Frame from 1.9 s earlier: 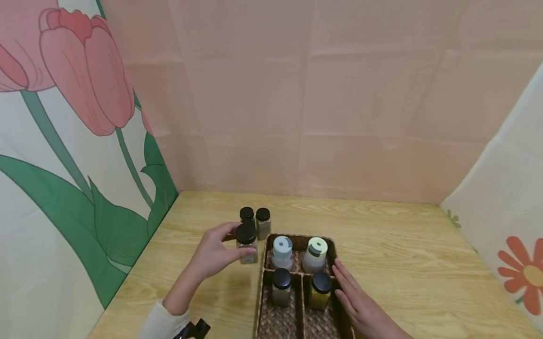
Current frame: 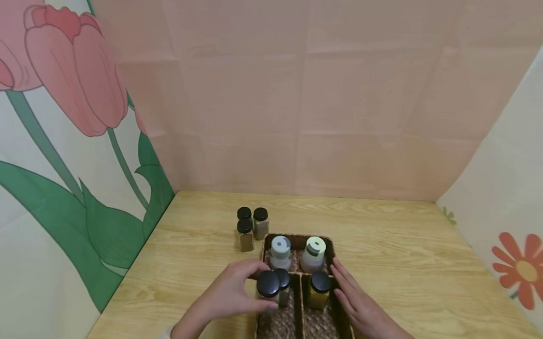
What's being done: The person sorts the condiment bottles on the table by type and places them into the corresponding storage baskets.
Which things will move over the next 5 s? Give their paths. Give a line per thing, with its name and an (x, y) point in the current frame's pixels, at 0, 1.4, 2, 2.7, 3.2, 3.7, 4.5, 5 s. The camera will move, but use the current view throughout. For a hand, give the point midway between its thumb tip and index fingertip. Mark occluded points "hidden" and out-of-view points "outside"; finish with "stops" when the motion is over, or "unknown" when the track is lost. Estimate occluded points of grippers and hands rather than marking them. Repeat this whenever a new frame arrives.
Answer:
black-lidded jar of grayish spice: (268, 293) (278, 309) stops
left hand: (290, 290) (299, 303) (299, 309) stops

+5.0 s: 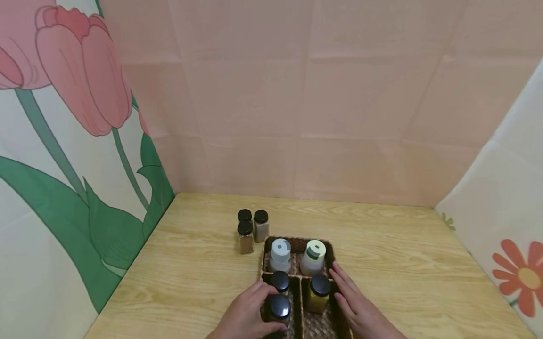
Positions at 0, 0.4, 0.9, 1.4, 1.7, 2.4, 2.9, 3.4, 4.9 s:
left hand: (298, 311) (297, 311) (298, 310) (288, 285) (278, 271) (262, 247) (258, 238) (256, 234) (261, 236)

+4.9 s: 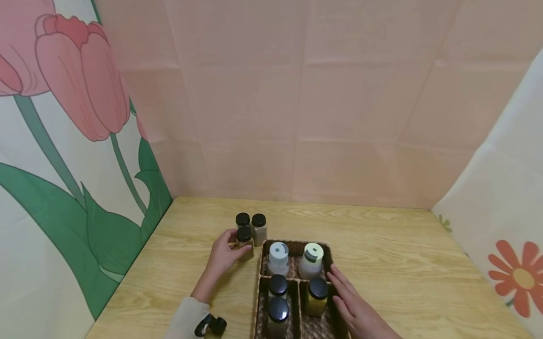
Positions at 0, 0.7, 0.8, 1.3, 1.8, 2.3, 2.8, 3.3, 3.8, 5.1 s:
black-lidded jar of brown spice: (244, 243) (243, 243) (243, 243) (244, 243) (245, 248) (245, 256) (246, 266) (247, 273) (250, 285) (259, 315)
left hand: (259, 239) (258, 238) (258, 238) (260, 239) (262, 244) (261, 251) (264, 262) (265, 270) (269, 280) (278, 309)

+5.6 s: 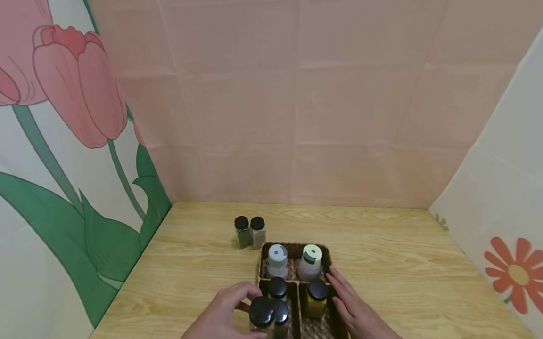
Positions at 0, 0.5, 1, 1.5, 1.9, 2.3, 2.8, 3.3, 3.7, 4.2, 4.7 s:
black-lidded jar of brown spice: (262, 321) (268, 324) (273, 327) (275, 330) (273, 331) (272, 332) (273, 333) (275, 334) stops
left hand: (280, 313) (285, 317) (288, 323) (287, 325) (288, 329) (287, 332) (289, 336) (290, 338) stops

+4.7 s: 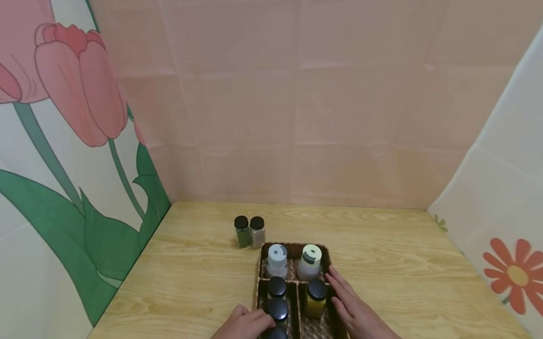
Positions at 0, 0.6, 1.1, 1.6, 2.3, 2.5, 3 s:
left hand: outside outside (284, 329) (269, 271) (253, 229) (253, 225) unknown

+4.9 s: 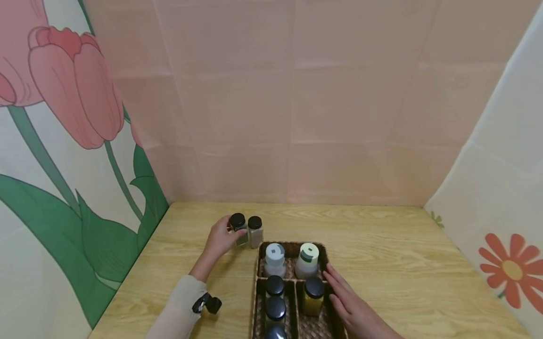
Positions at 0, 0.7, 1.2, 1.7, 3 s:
black-lidded jar of green herbs: (238, 229) (240, 227) (244, 228) (250, 230) hidden
left hand: (257, 223) (258, 223) (262, 222) (268, 224) unknown

